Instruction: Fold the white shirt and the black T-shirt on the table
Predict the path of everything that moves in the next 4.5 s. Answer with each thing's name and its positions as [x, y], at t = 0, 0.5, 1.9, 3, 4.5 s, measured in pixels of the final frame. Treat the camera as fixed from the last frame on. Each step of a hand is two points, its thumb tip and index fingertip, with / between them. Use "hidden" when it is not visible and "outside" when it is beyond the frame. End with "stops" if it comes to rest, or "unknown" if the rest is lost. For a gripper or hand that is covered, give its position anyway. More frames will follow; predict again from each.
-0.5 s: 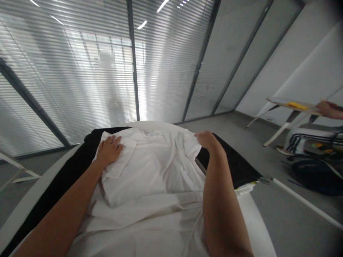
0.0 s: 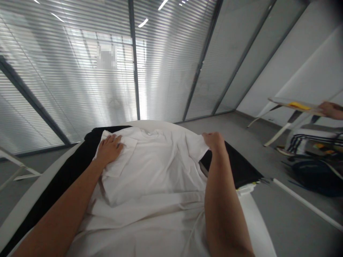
right hand: [202, 134]/[204, 137] [206, 137]/[200, 129] [168, 148]/[168, 144] [169, 136]/[168, 134] [172, 140]/[173, 135]

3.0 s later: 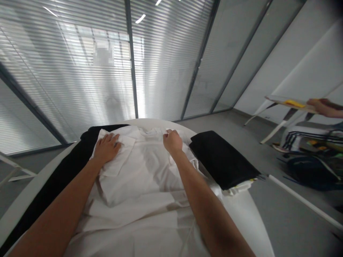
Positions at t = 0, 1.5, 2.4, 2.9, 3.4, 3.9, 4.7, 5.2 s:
left hand: [119, 143]/[118, 135] [119, 143]/[117, 134] [99, 136]/[99, 132] [101, 137]/[102, 132] [95, 137]/[96, 132] [94, 137]/[94, 131] [123, 145]/[123, 135] [123, 145]/[123, 135]
right hand: [167, 134]/[167, 132] [170, 139]/[172, 133] [173, 140]/[171, 137] [172, 141]/[170, 138] [173, 141]/[171, 136] [178, 139]/[180, 138] [178, 137]/[180, 138] [184, 137]/[180, 137]

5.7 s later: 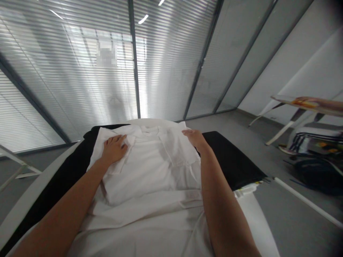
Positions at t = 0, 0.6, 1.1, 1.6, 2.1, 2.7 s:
white shirt: [147, 187] [145, 188] [144, 188] [144, 188] [141, 189] [138, 194]
left hand: [125, 144]/[126, 135] [139, 137]/[143, 132] [142, 142]/[148, 142] [143, 144]/[147, 140] [142, 141]/[145, 136] [140, 135]/[140, 130]

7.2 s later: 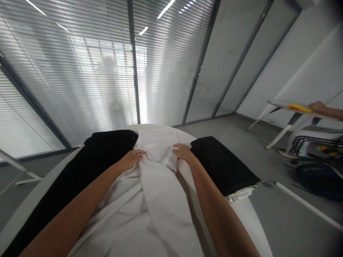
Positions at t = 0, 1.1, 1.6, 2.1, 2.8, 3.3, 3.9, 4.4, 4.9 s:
white shirt: [150, 193] [149, 198] [158, 200] [161, 191] [155, 191] [156, 191] [158, 195] [151, 195] [148, 197]
left hand: [144, 156]/[146, 155] [135, 179]/[140, 166] [147, 186]/[150, 178] [146, 206]/[155, 187] [124, 183]/[132, 184] [145, 192]/[148, 190] [159, 193]/[161, 193] [141, 174]/[142, 170] [133, 196]/[133, 193]
right hand: [174, 151]/[173, 147] [173, 151]/[176, 144] [172, 177]/[166, 163] [175, 170]/[178, 153] [165, 186]/[171, 173] [164, 173]/[166, 170] [158, 158]/[159, 165] [160, 171]/[165, 176] [158, 187]/[157, 172]

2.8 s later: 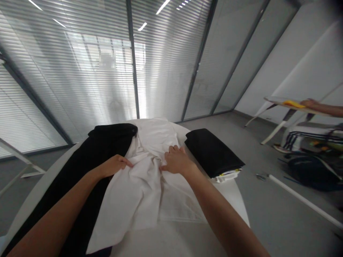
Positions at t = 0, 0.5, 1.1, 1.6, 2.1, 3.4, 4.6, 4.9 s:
white shirt: [153, 173] [153, 173] [154, 173] [149, 173] [146, 176] [151, 167] [152, 165] [153, 165]
left hand: [125, 166]/[132, 167] [144, 173]/[147, 172] [156, 170]/[157, 172] [140, 155]/[141, 153] [134, 173]/[133, 173] [140, 137]/[138, 138] [141, 151]/[140, 144] [152, 179]/[152, 165]
right hand: [161, 169]/[167, 158] [161, 158]/[162, 157] [155, 144]/[156, 150] [156, 155]/[161, 159] [154, 167]/[155, 158] [166, 148]/[166, 143] [166, 152]/[170, 144] [164, 156]/[163, 150]

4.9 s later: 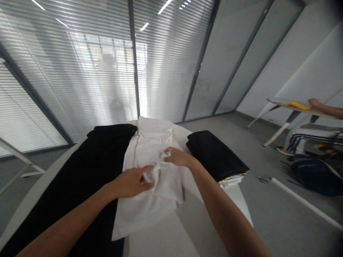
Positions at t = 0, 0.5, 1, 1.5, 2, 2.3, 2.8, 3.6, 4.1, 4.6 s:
white shirt: [153, 168] [151, 171] [149, 172] [147, 174] [148, 174] [149, 174] [149, 175] [151, 166] [155, 168] [155, 169]
left hand: [152, 184]/[153, 168] [142, 165]/[144, 162] [131, 155]/[132, 156] [122, 197]/[124, 196] [121, 200]/[119, 204] [131, 172]/[127, 175] [131, 155]/[126, 159] [133, 149]/[131, 149] [138, 155]/[131, 147] [136, 156]/[135, 155]
right hand: [165, 159]/[164, 152] [162, 157]/[165, 152] [155, 181]/[153, 171] [173, 205]/[169, 203] [159, 230]/[158, 231] [152, 224]/[157, 221] [167, 156]/[171, 155] [172, 151]/[174, 147] [172, 164]/[170, 154] [172, 155]/[171, 151]

